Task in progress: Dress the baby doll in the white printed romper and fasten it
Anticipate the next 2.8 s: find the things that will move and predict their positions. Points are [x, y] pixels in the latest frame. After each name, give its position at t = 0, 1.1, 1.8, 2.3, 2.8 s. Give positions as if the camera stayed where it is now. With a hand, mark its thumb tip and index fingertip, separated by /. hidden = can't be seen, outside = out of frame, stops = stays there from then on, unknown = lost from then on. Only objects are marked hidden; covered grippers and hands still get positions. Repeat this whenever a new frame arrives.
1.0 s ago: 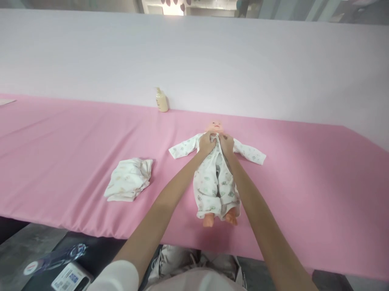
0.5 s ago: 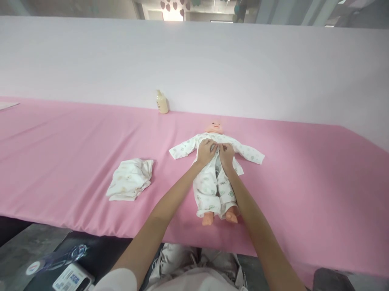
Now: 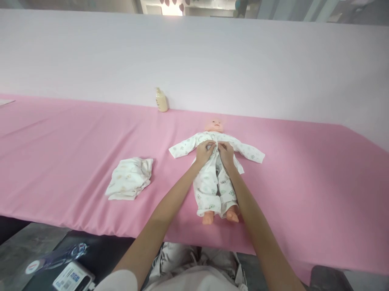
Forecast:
left hand: [215, 144]/[216, 143] [214, 144]/[214, 141] [213, 159]/[214, 158] [221, 156]/[222, 157] [220, 156]/[222, 157]
right hand: [220, 144]/[217, 144] [217, 145]/[217, 145] [217, 158]/[216, 153] [225, 157]/[222, 158] [224, 158]/[221, 157]

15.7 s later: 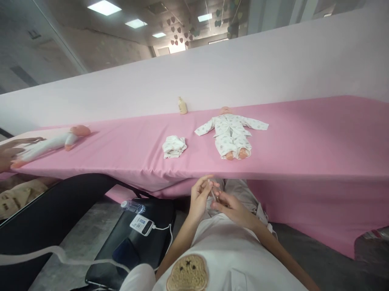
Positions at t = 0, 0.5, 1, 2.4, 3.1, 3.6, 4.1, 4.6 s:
left hand: [213, 182]/[214, 176] [200, 177]/[197, 167] [211, 182]/[216, 177] [220, 185]/[222, 187] [220, 185]/[221, 187] [221, 188]/[224, 187] [222, 189]/[223, 189] [224, 192]/[225, 193]
right hand: [214, 201]/[213, 205] [227, 185]/[223, 196] [228, 187]/[221, 181] [226, 188]/[222, 187] [226, 187]/[222, 186] [226, 188]/[222, 187] [231, 189]/[229, 188] [228, 195]/[230, 193]

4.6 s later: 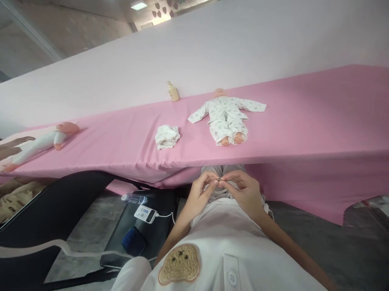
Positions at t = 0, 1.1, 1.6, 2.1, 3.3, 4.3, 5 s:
white bottle cap: [124, 197] [124, 197] [124, 197] [124, 197] [124, 197] [124, 197] [117, 201]
left hand: [217, 181]/[218, 181] [216, 180]/[218, 181] [216, 180]/[218, 180] [216, 180]/[218, 182] [217, 180]/[219, 181] [217, 180]/[221, 178] [138, 202]/[132, 201]
right hand: [222, 183]/[224, 181] [222, 182]/[224, 180] [222, 181]/[223, 180] [223, 180]/[224, 181] [224, 182]/[225, 183] [220, 178]/[219, 176] [226, 192]/[228, 196]

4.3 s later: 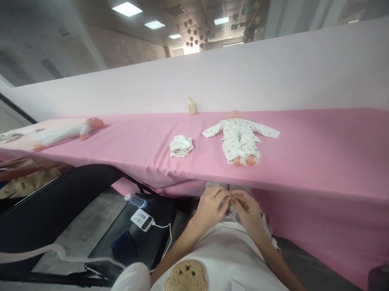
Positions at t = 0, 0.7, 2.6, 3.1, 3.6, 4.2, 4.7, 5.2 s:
clear plastic water bottle: [136, 201] [134, 207] [140, 186] [191, 221] [226, 208] [228, 205] [239, 204] hidden
white bottle cap: [128, 197] [122, 200] [146, 178] [182, 219] [215, 207] [217, 204] [193, 202] [182, 205]
left hand: [227, 199]/[231, 197] [142, 205]/[136, 202] [155, 174]/[151, 169] [224, 207]/[223, 179] [234, 200]/[244, 193] [230, 203]/[223, 194] [194, 193]/[199, 198] [178, 207]/[172, 197]
right hand: [231, 197]/[230, 195] [231, 214]/[232, 219] [223, 203]/[222, 201] unknown

